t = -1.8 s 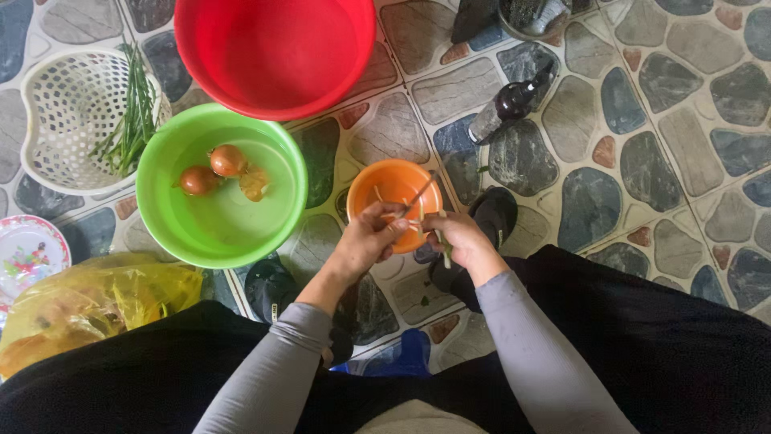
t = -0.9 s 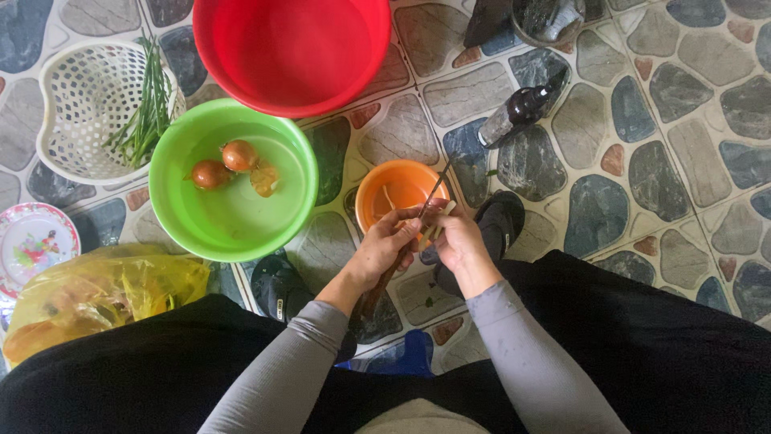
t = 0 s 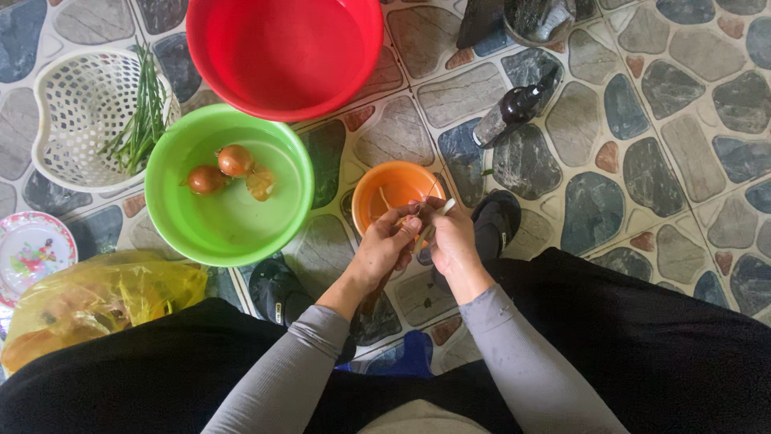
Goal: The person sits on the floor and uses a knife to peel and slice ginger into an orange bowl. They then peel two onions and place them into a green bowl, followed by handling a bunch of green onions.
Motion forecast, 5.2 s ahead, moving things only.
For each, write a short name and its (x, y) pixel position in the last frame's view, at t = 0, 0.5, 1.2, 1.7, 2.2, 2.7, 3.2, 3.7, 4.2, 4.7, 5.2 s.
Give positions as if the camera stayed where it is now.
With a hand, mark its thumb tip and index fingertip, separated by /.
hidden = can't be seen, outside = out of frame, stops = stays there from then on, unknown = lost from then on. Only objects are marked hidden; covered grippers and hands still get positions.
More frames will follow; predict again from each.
long knife with wooden handle: (401, 244) (403, 234) (411, 225) (386, 216) (385, 224) (383, 214) (372, 221) (419, 230) (416, 228) (422, 237) (401, 223)
pale lemongrass stalk pieces: (432, 225) (431, 223) (439, 218) (446, 231) (436, 217) (424, 263) (462, 240) (445, 223) (432, 223) (440, 223) (431, 224)
left hand: (416, 221)/(418, 211) (416, 222)/(415, 209) (422, 227)/(416, 210) (385, 201)/(399, 204) (391, 206)/(395, 222) (385, 199)/(398, 206) (384, 192)/(391, 181) (425, 236)/(425, 207) (421, 239)/(422, 212) (426, 252)/(424, 217) (408, 242)/(386, 178)
right hand: (427, 207)/(427, 199) (428, 212)/(422, 195) (431, 217)/(421, 217) (434, 213)/(428, 211) (426, 203)/(420, 204) (419, 264)/(430, 267) (452, 229)/(456, 233) (445, 199)/(440, 210) (442, 203)/(427, 208) (430, 221)/(419, 211) (424, 219)/(427, 224)

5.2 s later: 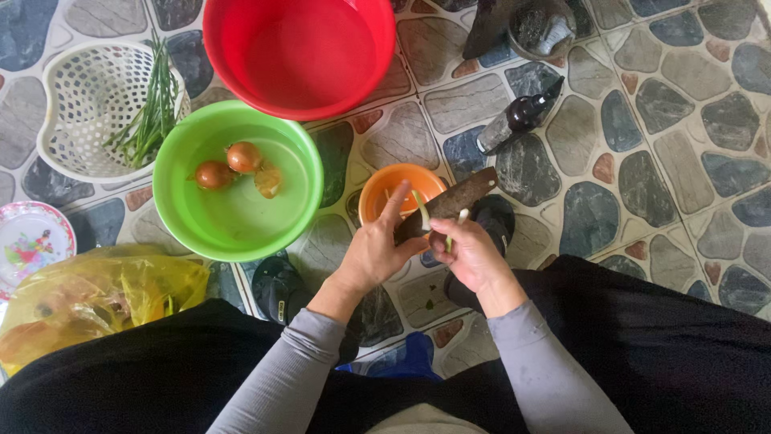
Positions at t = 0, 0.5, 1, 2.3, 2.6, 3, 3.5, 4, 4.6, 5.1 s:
long knife with wooden handle: (416, 224) (402, 219) (429, 238) (425, 234) (422, 237) (410, 238) (418, 237) (390, 232) (404, 251) (409, 248)
left hand: (422, 244)/(402, 180) (410, 236)/(402, 195) (435, 250)/(437, 211) (431, 250)/(430, 211) (426, 247)/(430, 215) (422, 234)/(424, 209) (425, 246)/(423, 219) (406, 225)/(407, 209) (422, 229)/(423, 217) (426, 234)/(425, 216)
right hand: (437, 221)/(440, 227) (429, 232)/(428, 231) (452, 210)/(444, 211) (448, 211)/(439, 212) (447, 205)/(441, 207) (439, 214)/(431, 216) (437, 219)/(435, 212) (443, 220)/(443, 225) (435, 220)/(432, 223) (441, 220)/(433, 221)

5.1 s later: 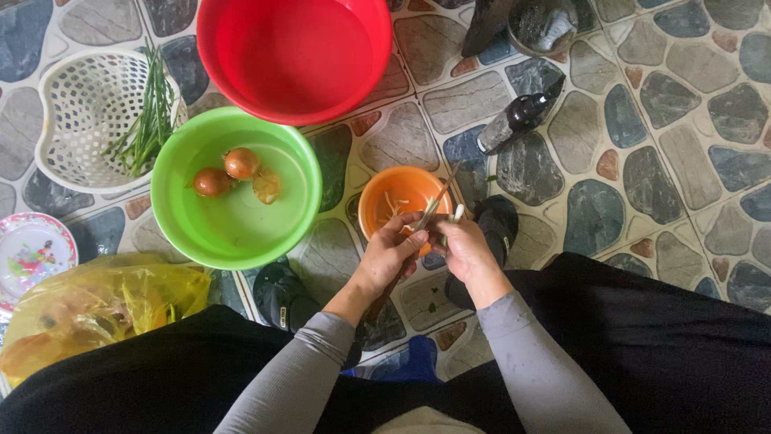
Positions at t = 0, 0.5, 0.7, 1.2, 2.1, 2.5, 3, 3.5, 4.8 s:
long knife with wooden handle: (407, 248) (401, 231) (390, 235) (394, 223) (401, 229) (397, 224) (406, 224) (379, 209) (396, 232)
pale lemongrass stalk pieces: (445, 223) (439, 218) (431, 223) (430, 230) (423, 214) (422, 213) (429, 218) (437, 217) (430, 218)
left hand: (423, 234)/(422, 216) (413, 226)/(411, 211) (406, 219)/(407, 207) (399, 217)/(397, 209) (401, 211)/(412, 208) (395, 211)/(407, 213) (416, 234)/(409, 207) (390, 215)/(382, 198) (398, 215)/(411, 220)
right hand: (439, 219)/(431, 221) (433, 211)/(430, 217) (430, 219)/(424, 222) (428, 214)/(418, 211) (425, 213)/(422, 213) (428, 212)/(416, 222) (438, 210)/(425, 209) (442, 221)/(432, 219) (426, 216)/(419, 216)

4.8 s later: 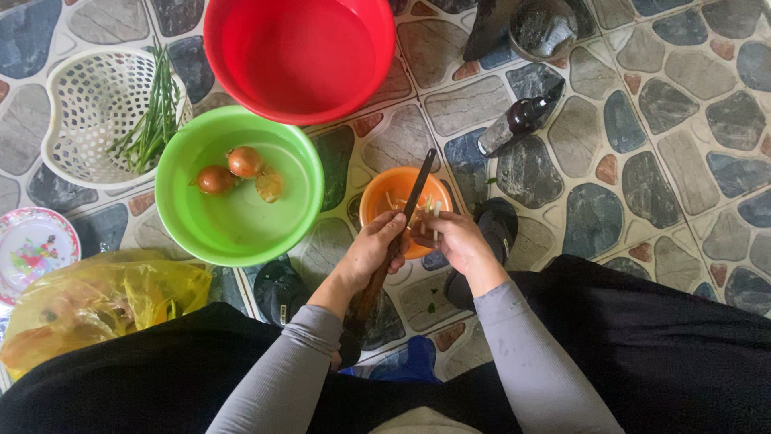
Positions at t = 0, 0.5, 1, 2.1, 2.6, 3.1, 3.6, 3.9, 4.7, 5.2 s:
pale lemongrass stalk pieces: (432, 218) (434, 221) (433, 226) (423, 223) (418, 221) (426, 216) (426, 219) (421, 214) (412, 218) (411, 226)
left hand: (401, 215)/(413, 219) (417, 224)/(423, 216) (420, 237)/(420, 216) (406, 222)/(407, 215) (402, 215)/(410, 220) (398, 214)/(413, 225) (399, 215)/(412, 225) (396, 212)/(409, 212) (411, 237)/(404, 208) (390, 209)/(397, 217)

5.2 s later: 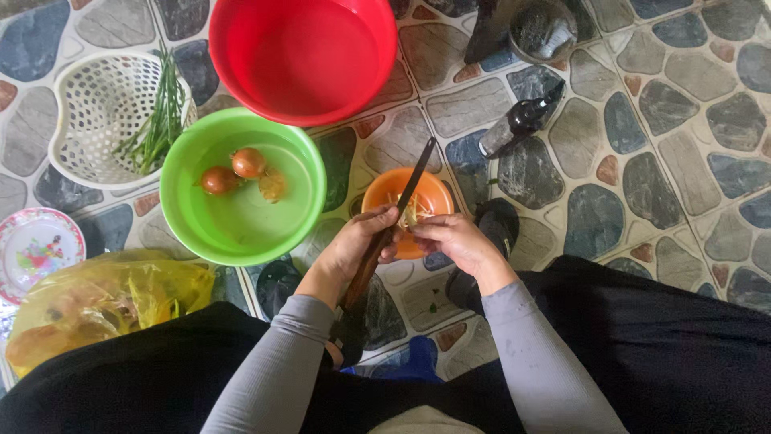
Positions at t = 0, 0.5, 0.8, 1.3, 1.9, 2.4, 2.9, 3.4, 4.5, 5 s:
long knife with wooden handle: (390, 222) (398, 227) (419, 239) (422, 238) (418, 234) (415, 234) (388, 228) (399, 230) stops
pale lemongrass stalk pieces: (412, 227) (418, 222) (434, 216) (435, 216) (428, 216) (425, 212) (431, 236) (416, 226) (414, 224) (412, 219)
left hand: (391, 209)/(397, 218) (401, 217)/(410, 202) (427, 250)/(425, 216) (427, 253)/(427, 216) (424, 246)/(424, 215) (418, 250)/(413, 209) (406, 229)/(407, 208) (406, 220)/(414, 211) (397, 214)/(408, 210) (396, 208)/(409, 219)
right hand: (421, 228)/(413, 229) (427, 214)/(418, 218) (440, 203)/(430, 198) (437, 205)/(428, 202) (437, 208)/(428, 206) (435, 211)/(423, 207) (445, 240)/(430, 237) (434, 203)/(426, 206) (423, 214)/(417, 217) (421, 206)/(412, 213)

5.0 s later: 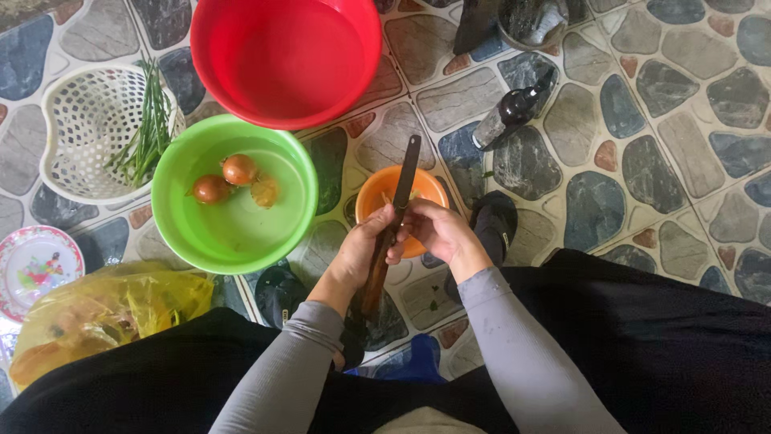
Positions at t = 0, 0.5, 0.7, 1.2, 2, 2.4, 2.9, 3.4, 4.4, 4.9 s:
long knife with wooden handle: (392, 225) (384, 242) (389, 236) (392, 234) (400, 237) (300, 109) (279, 106) outside (209, 219) (199, 227)
brown onion: (239, 170) (239, 170) (239, 170) (239, 170) (239, 170) (239, 170) (239, 170) (239, 170) (227, 198) (210, 194)
left hand: (390, 205)/(403, 215) (404, 216)/(406, 205) (408, 222)/(404, 208) (414, 221)/(415, 210) (408, 208)/(393, 193) (311, 106)/(295, 91) (254, 84)/(232, 69) outside (206, 228)/(188, 210) (201, 234)/(178, 209)
right hand: (416, 202)/(408, 209) (423, 206)/(414, 208) (421, 207)/(410, 210) (428, 204)/(417, 205) (427, 207)/(428, 204) (380, 135)/(377, 125) (346, 121)/(349, 113) (253, 57)/(247, 54) (230, 170)/(213, 188) (209, 159)/(199, 179)

